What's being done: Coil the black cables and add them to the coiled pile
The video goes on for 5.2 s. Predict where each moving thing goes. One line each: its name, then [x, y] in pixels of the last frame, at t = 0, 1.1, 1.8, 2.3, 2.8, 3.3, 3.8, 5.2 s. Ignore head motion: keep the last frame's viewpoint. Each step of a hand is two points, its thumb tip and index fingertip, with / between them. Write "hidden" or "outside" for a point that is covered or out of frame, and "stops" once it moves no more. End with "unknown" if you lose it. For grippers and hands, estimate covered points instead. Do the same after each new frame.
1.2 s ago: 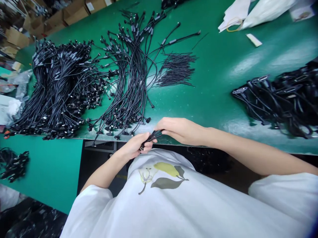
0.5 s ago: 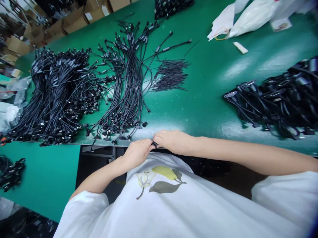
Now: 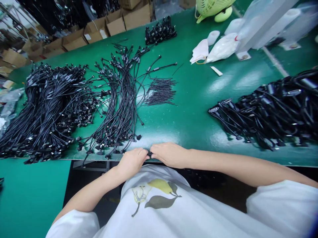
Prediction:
black cable: [150, 155] [142, 134] [140, 151] [137, 139] [136, 148] [140, 139] [155, 139] hidden
black twist tie: hidden [149, 138] hidden hidden hidden [141, 141] [155, 140] hidden
left hand: [147, 155]/[145, 157] [141, 137]/[144, 133] [142, 142]/[144, 133] unknown
right hand: [152, 156]/[155, 156] [152, 135]/[153, 137] [141, 152]/[146, 148] [137, 137]/[141, 138] [140, 150]/[145, 155] [141, 144]/[148, 149] [151, 144]/[148, 141] [127, 114]/[124, 113]

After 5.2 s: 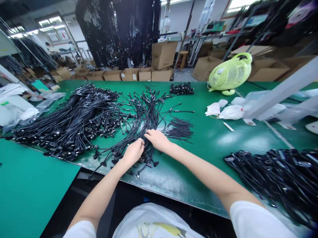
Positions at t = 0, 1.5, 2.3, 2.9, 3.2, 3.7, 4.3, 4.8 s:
black cable: [144, 138] [125, 136] [132, 136] [129, 131] [146, 161] [146, 163] [152, 178] [157, 174]
left hand: [144, 147]/[145, 145] [108, 149]/[116, 146] [101, 144]/[110, 140] [109, 141]/[114, 134] [142, 158]/[145, 158] [139, 152]/[146, 162] [150, 175]/[152, 189] [158, 169]/[162, 180]

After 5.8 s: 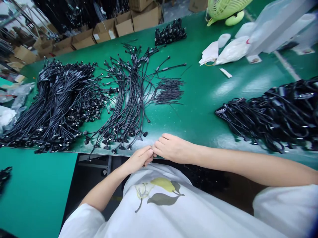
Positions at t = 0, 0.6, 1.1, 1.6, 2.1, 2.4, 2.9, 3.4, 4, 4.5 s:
black cable: [153, 153] [153, 151] [155, 155] [142, 133] [147, 130] [144, 130] [145, 142] [137, 135] [138, 143] [146, 136]
black twist tie: hidden hidden hidden hidden [169, 110] [148, 139] [143, 137] [138, 135] [138, 141] [145, 141]
left hand: [152, 149]/[153, 157] [155, 151]/[153, 158] [155, 155]/[154, 160] [141, 136]/[142, 142] [147, 134]/[151, 133] [145, 134]/[148, 126] [147, 144]/[151, 135] [131, 128]/[142, 129] [130, 137]/[144, 142] [145, 143]/[151, 136]
right hand: [157, 149]/[160, 151] [159, 151]/[156, 148] [158, 153]/[161, 153] [178, 101]/[176, 101] [170, 114]/[169, 116] [150, 140]/[149, 140] [148, 150]/[150, 147] [139, 135]/[143, 138] [141, 141]/[144, 146] [142, 141]/[151, 147]

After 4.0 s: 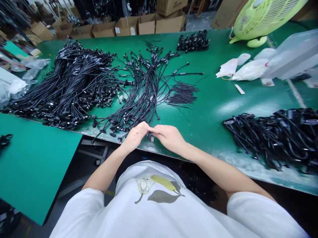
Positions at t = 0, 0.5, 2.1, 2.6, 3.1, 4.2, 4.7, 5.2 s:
black cable: [150, 134] [159, 128] hidden hidden hidden hidden hidden hidden
black cable: hidden hidden hidden hidden hidden [128, 66] [139, 126] [123, 103]
black twist tie: [150, 132] [158, 133] hidden hidden hidden hidden hidden hidden
left hand: [146, 125]/[155, 134] [159, 134]/[164, 129] [116, 115]/[116, 114] [119, 114]/[121, 112] [138, 117]/[138, 113] [101, 116]/[103, 120] [137, 131]/[142, 130] [89, 113]/[94, 106]
right hand: [152, 133]/[154, 139] [156, 132]/[161, 140] [228, 120]/[220, 107] [145, 105]/[145, 106] [144, 103]/[143, 105] [154, 29]/[153, 31] [140, 131]/[147, 131] [163, 109]/[158, 106]

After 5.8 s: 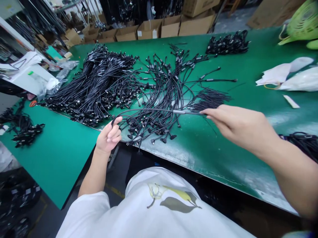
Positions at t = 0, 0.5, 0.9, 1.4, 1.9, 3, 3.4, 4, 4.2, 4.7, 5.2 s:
black cable: [152, 110] [162, 138] [163, 137] [167, 139] [174, 143] [175, 148] [180, 148] [193, 141] [194, 145] [195, 142] [185, 148]
left hand: [113, 124]/[120, 119] [164, 143]/[168, 145] [152, 125]/[158, 139] [169, 146]/[164, 154] [177, 146]/[178, 149] [177, 147]/[175, 155] [182, 148]/[177, 156] [184, 145]/[183, 153] [187, 151]/[185, 158] [194, 149]/[191, 155] [191, 147]/[184, 154]
right hand: [208, 118]/[202, 114] [165, 136]/[170, 141] [169, 118]/[168, 127] [170, 125]/[165, 128] [175, 117]/[172, 125] [181, 149]/[181, 150] [184, 149]/[186, 150] [214, 138]/[192, 133] [211, 138]/[197, 138] [204, 135]/[198, 129] [185, 152]/[187, 145]

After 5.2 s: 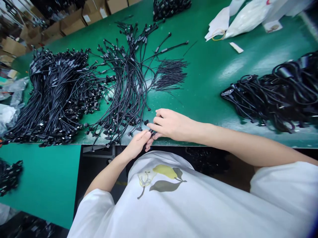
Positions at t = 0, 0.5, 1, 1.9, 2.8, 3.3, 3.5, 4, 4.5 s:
black cable: [152, 133] [154, 137] [147, 121] [146, 130] [145, 139] [152, 118] [141, 121] [156, 115] [144, 125]
black twist tie: hidden hidden [178, 101] hidden hidden hidden hidden hidden [146, 127]
left hand: [152, 131]/[153, 138] [155, 136]/[158, 143] [146, 125]/[148, 131] [148, 131]/[149, 135] [151, 130]/[150, 133] unknown
right hand: [151, 136]/[154, 128] [154, 138]/[159, 134] [180, 102]/[183, 101] [148, 135]/[148, 134] [146, 134]/[151, 134] [148, 114]/[152, 116] [143, 130]/[149, 134] [153, 118]/[153, 122] [150, 125]/[157, 134]

